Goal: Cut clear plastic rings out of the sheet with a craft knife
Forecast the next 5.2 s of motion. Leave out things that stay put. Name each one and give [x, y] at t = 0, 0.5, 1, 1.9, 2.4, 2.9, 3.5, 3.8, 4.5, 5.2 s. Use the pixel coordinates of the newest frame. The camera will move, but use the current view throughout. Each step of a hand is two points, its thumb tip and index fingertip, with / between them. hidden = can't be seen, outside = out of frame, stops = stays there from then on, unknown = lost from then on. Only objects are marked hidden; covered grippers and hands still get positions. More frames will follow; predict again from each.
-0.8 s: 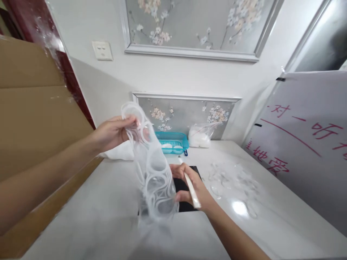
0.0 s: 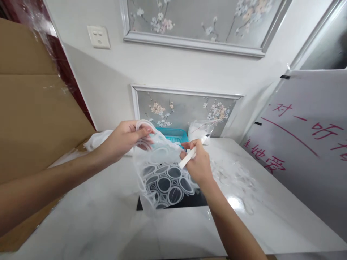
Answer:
white craft knife: [192, 152] [242, 155] [273, 157] [198, 162] [176, 187] [176, 191] [175, 189] [175, 190] [174, 192] [184, 168]
clear plastic sheet with ring pattern: [163, 173] [165, 151] [175, 166] [173, 174] [171, 176] [171, 176] [171, 176] [171, 176] [171, 176] [175, 177]
left hand: [157, 127]/[151, 134] [120, 107]/[124, 115] [129, 123]/[131, 131] [152, 182]/[155, 181] [155, 215]/[152, 212] [155, 214]/[155, 207] [155, 217]/[156, 209] [155, 216]/[156, 208] [155, 218]/[156, 209] [151, 218]/[156, 215]
right hand: [183, 154]/[189, 152] [214, 146]/[225, 152] [247, 140]/[264, 152] [207, 154]/[194, 161] [160, 191]/[161, 194] [160, 199]/[163, 200] [162, 196]/[163, 201] [161, 197]/[163, 201] [161, 199]/[162, 202] [174, 173]/[169, 172]

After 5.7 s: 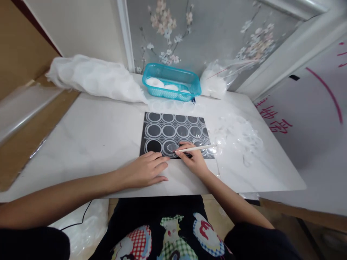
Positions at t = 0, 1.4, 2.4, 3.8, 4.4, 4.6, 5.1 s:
white craft knife: [195, 148] [213, 151] [203, 156] [211, 165] [238, 149] [237, 147] [250, 151]
left hand: [167, 179]/[165, 166] [180, 177]/[179, 163] [186, 177]/[184, 162] [198, 175]/[196, 160] [209, 173]/[206, 158] [210, 170]/[206, 157] [210, 167]/[209, 155]
right hand: [177, 152]/[175, 153] [193, 153]/[190, 154] [191, 154]/[186, 155] [203, 152]/[198, 152] [219, 148]/[214, 149] [219, 147]/[214, 148] [231, 143]/[225, 144]

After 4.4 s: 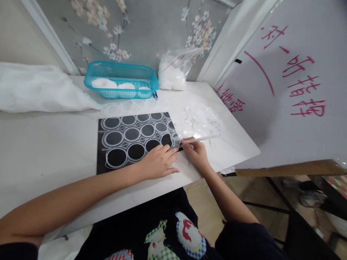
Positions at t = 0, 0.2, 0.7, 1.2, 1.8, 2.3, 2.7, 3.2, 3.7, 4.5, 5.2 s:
white craft knife: [200, 139] [198, 138] [210, 138] [201, 140] [210, 139] [201, 137] [199, 137] [200, 136] [198, 137] [196, 138] [232, 117]
left hand: [179, 170]/[175, 156] [181, 166]/[176, 154] [180, 163]/[178, 151] [175, 151]/[173, 149] [172, 145]/[171, 148] [174, 147]/[176, 148] [177, 154]/[178, 154] [175, 146]/[174, 147] [175, 155]/[176, 153] [175, 155]/[177, 151] [181, 150]/[178, 151]
right hand: [183, 143]/[180, 145] [183, 142]/[180, 144] [193, 135]/[190, 138] [185, 140]/[183, 143] [191, 137]/[188, 139] [185, 138]/[183, 141] [183, 140]/[181, 141] [184, 139]/[182, 141] [183, 141]/[181, 141] [182, 143]/[179, 144] [217, 118]/[215, 119]

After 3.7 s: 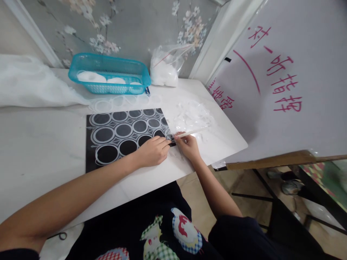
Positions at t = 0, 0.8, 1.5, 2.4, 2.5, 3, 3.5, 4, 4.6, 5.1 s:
white craft knife: [190, 133] [188, 133] [222, 113] [209, 130] [201, 134] [180, 142] [185, 148] [180, 142] [145, 110] [151, 97]
clear plastic sheet with ring pattern: [132, 129] [132, 129] [132, 129] [130, 133] [130, 134] [129, 134] [126, 131] [127, 135] [129, 133] [129, 133]
left hand: [168, 150]/[169, 149] [168, 151]/[169, 147] [174, 146]/[171, 147] [101, 168]/[102, 164] [104, 170]/[107, 167] [100, 169]/[101, 165] [71, 163]/[93, 161] [87, 169]/[103, 169] [119, 122]/[121, 115] [103, 110]/[102, 100]
right hand: [176, 137]/[174, 137] [175, 139]/[171, 140] [208, 114]/[207, 115] [193, 126]/[193, 126] [184, 132]/[183, 131] [168, 141]/[165, 141] [170, 142]/[166, 140] [167, 143]/[163, 144] [139, 110]/[142, 118] [139, 103]/[139, 105]

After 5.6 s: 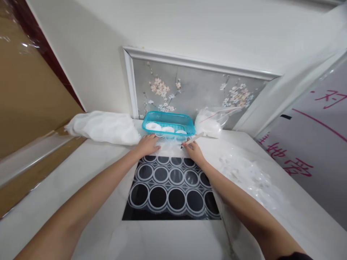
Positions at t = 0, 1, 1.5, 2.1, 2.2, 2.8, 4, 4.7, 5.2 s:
white craft knife: [188, 150] [159, 167] [161, 168] [181, 168] [180, 170] [167, 181] [194, 173] [230, 144] [222, 167]
left hand: [159, 146]/[160, 137] [144, 199]/[148, 190] [143, 199]/[149, 190] [156, 219]/[162, 193] [156, 221]/[162, 192] [155, 223]/[162, 193] [179, 221]/[180, 192] [176, 226]/[179, 193] [179, 217]/[181, 193]

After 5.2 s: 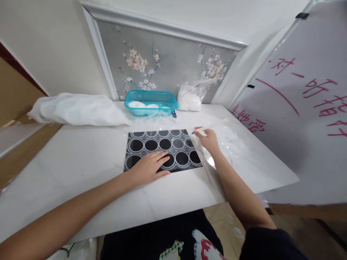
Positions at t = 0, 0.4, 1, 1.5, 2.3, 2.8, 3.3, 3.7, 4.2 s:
white craft knife: [201, 132] [184, 139] [187, 136] [199, 130] [189, 140] [215, 113] [207, 130] [191, 141] [209, 133]
left hand: [170, 174]/[170, 159] [169, 174]/[169, 159] [170, 184]/[173, 161] [169, 183]/[173, 162] [167, 186]/[175, 165] [166, 187]/[174, 165] [163, 161]/[160, 164] [159, 155]/[156, 160] [154, 150]/[151, 155]
right hand: [196, 131]/[195, 131] [178, 144]/[178, 145] [190, 137]/[185, 136] [190, 139]/[191, 144] [189, 143]/[188, 144] [207, 122]/[206, 125] [196, 140]/[196, 144] [182, 156]/[183, 159] [190, 143]/[190, 147]

